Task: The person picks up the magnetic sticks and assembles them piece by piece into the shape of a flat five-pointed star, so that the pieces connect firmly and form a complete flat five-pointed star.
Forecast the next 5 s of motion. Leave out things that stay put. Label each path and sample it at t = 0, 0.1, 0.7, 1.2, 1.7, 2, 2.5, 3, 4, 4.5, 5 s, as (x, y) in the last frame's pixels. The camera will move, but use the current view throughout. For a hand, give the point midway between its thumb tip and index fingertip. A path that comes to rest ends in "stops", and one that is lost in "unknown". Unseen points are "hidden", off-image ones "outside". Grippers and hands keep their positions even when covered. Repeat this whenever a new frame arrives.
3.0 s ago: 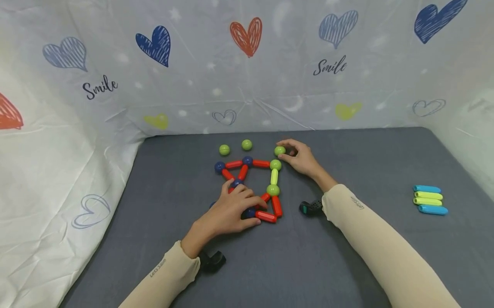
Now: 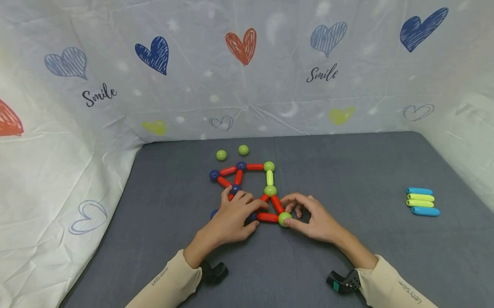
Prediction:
green magnetic ball: (285, 220) (285, 220) (286, 223) (286, 223) (283, 225) (282, 226) (278, 231) (265, 235) (255, 233) stops
light blue magnetic stick: (425, 211) (425, 211) (425, 211) (425, 211) (423, 209) (404, 203) (347, 186) (329, 176) (317, 186) (293, 203) (288, 206)
lime magnetic stick: (421, 204) (421, 204) (421, 204) (421, 204) (420, 203) (404, 197) (347, 181) (330, 171) stops
lime magnetic stick: (421, 198) (421, 198) (421, 198) (421, 198) (421, 197) (405, 192) (348, 176) (331, 166) stops
light blue magnetic stick: (420, 191) (420, 191) (420, 191) (420, 191) (419, 190) (403, 185) (345, 171) (329, 160) stops
left hand: (262, 215) (262, 215) (263, 216) (263, 216) (260, 214) (260, 213) (258, 213) (250, 209) (255, 204) stops
right hand: (281, 212) (283, 210) (337, 185) (407, 193) (411, 197) (395, 193) (340, 177) (325, 169) (313, 188) (291, 204) (285, 208)

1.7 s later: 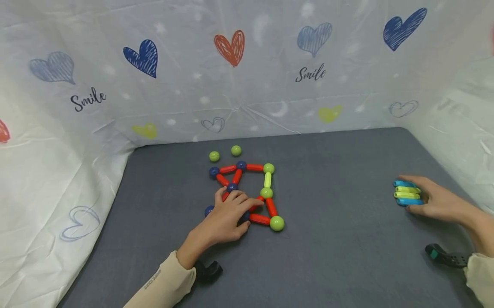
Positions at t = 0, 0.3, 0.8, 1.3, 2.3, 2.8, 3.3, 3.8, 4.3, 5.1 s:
green magnetic ball: (277, 223) (276, 224) (272, 229) (259, 234) (249, 232) stops
light blue magnetic stick: (410, 202) (392, 197) (337, 182) (320, 173) (309, 184) (286, 200) (281, 203) stops
lime magnetic stick: (407, 196) (392, 191) (337, 177) (320, 168) stops
lime magnetic stick: (408, 190) (392, 186) (338, 173) (322, 163) stops
light blue magnetic stick: (405, 184) (390, 180) (335, 168) (319, 158) stops
left hand: (254, 213) (254, 212) (252, 212) (244, 209) (248, 204) stops
right hand: (400, 190) (384, 187) (331, 174) (316, 166) (306, 185) (284, 202) (278, 206) (276, 206) (276, 206) (314, 168)

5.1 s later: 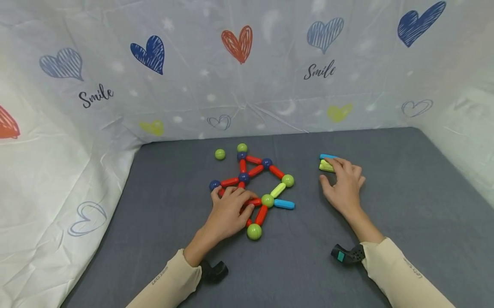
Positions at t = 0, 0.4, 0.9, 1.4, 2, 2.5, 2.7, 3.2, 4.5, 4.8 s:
green magnetic ball: (254, 232) (254, 232) (254, 232) (254, 232) (254, 232) (254, 232) (254, 232) (254, 232) (248, 239) (239, 241)
light blue magnetic stick: (284, 204) (284, 204) (284, 204) (284, 204) (284, 204) (284, 204) (284, 204) (284, 204) (280, 213) (277, 219)
lime magnetic stick: (327, 168) (326, 172) (311, 179) (302, 189) (295, 192) (296, 191) (296, 192) (295, 190) (291, 203) (289, 211)
left hand: (254, 203) (254, 202) (254, 203) (254, 204) (254, 204) (254, 204) (254, 204) (254, 204) (250, 211) (247, 214)
right hand: (322, 168) (325, 171) (310, 180) (301, 190) (292, 193) (293, 195) (294, 195) (295, 195) (295, 188) (287, 170)

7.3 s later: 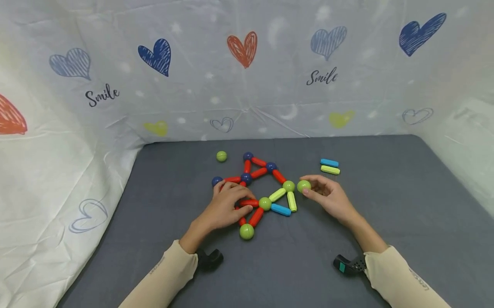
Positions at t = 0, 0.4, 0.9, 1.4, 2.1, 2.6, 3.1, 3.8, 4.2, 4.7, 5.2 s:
green magnetic ball: (246, 232) (248, 230) (248, 230) hidden hidden hidden hidden hidden (217, 206) stops
green magnetic ball: (304, 187) (300, 200) (297, 211) (296, 212) (293, 221) (293, 221) (280, 232) (264, 235) (264, 236) (261, 235) (258, 236)
light blue magnetic stick: (281, 210) (280, 206) (281, 206) (281, 206) (278, 211) (278, 210) (269, 217) (258, 219) (260, 223) (257, 225) hidden
lime magnetic stick: (292, 201) (291, 196) (291, 196) (291, 196) (293, 204) (293, 205) (287, 216) (275, 221) (275, 221) (272, 221) (268, 227)
lime magnetic stick: (330, 169) (330, 169) (330, 169) (330, 169) (330, 169) (330, 169) (330, 169) (331, 170) (329, 173) (328, 177) (319, 184)
left hand: (252, 205) (253, 197) (282, 207) (281, 209) (281, 215) (271, 201) (265, 208) (254, 209) (271, 207) (270, 210) (280, 210)
right hand: (301, 186) (297, 201) (293, 212) (292, 211) (290, 212) (297, 194) (308, 188) (328, 165) (323, 170) (328, 178) (317, 185)

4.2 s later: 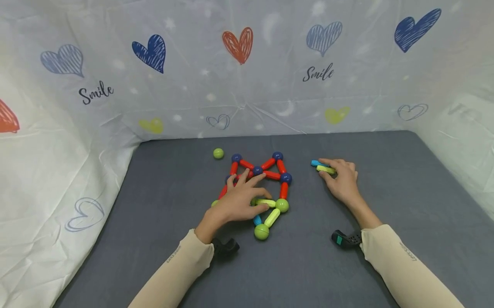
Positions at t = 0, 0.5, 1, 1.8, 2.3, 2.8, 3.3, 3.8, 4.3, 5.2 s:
lime magnetic stick: (326, 169) (325, 173) (316, 180) (294, 202) stops
light blue magnetic stick: (320, 164) (319, 164) (319, 164) (319, 164) (319, 164) (319, 164) (319, 164) (313, 174) (296, 186) (294, 190)
right hand: (319, 166) (324, 174) (314, 182) (291, 204) (289, 202) (316, 174) (318, 163) (310, 175) (294, 188) (295, 187)

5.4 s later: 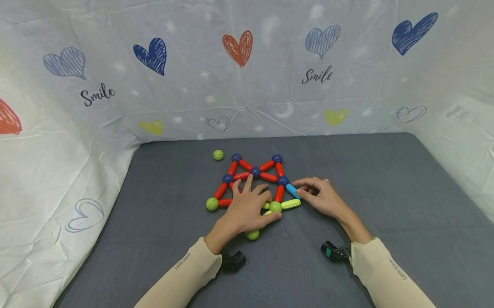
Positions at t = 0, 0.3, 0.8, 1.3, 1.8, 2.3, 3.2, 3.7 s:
green magnetic ball: (218, 155) (218, 155) (218, 155) (218, 155) (217, 155) (222, 152) (283, 149) (302, 175)
left hand: (273, 211) (271, 205) (254, 206) stops
right hand: (294, 189) (295, 186) (285, 169) (227, 147) (214, 153) (219, 152) (281, 149) (300, 175)

